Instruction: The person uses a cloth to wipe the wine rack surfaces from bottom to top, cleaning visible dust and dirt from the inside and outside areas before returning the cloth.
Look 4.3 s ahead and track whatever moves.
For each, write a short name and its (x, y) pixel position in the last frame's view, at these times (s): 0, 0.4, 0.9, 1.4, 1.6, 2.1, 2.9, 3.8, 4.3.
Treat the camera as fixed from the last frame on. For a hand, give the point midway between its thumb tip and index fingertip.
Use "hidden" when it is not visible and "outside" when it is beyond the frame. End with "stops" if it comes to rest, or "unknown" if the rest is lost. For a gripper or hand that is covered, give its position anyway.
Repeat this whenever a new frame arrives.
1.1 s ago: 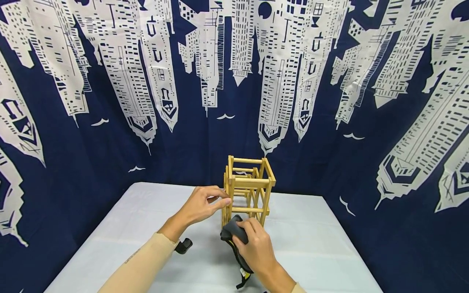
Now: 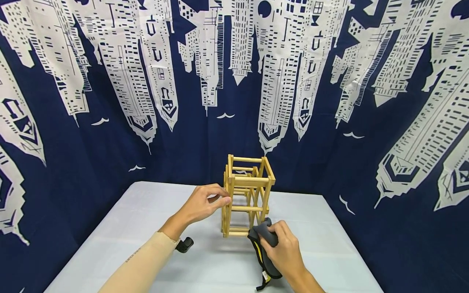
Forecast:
dark gray cloth with yellow trim: (265, 243) (270, 231) (262, 212) (242, 209) (250, 209) (249, 206) (234, 196) (235, 195) (243, 191)
left hand: (236, 201) (236, 201) (236, 200) (237, 201) (237, 200) (231, 182) (233, 174) stops
right hand: (270, 234) (278, 221) (264, 211) (243, 211) (252, 213) (252, 207) (237, 197) (239, 196) (250, 192)

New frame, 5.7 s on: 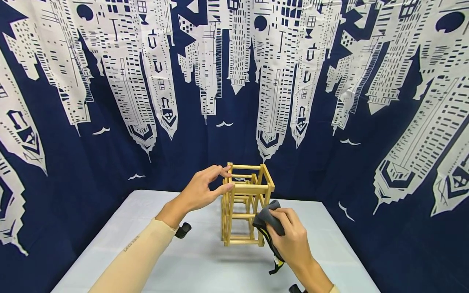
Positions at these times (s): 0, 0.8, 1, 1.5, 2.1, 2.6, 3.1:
dark gray cloth with yellow trim: (269, 223) (257, 187) (244, 188) (248, 191) (273, 191) (273, 217) (290, 218)
right hand: (275, 217) (261, 185) (246, 188) (252, 188) (280, 188) (280, 202) (295, 208)

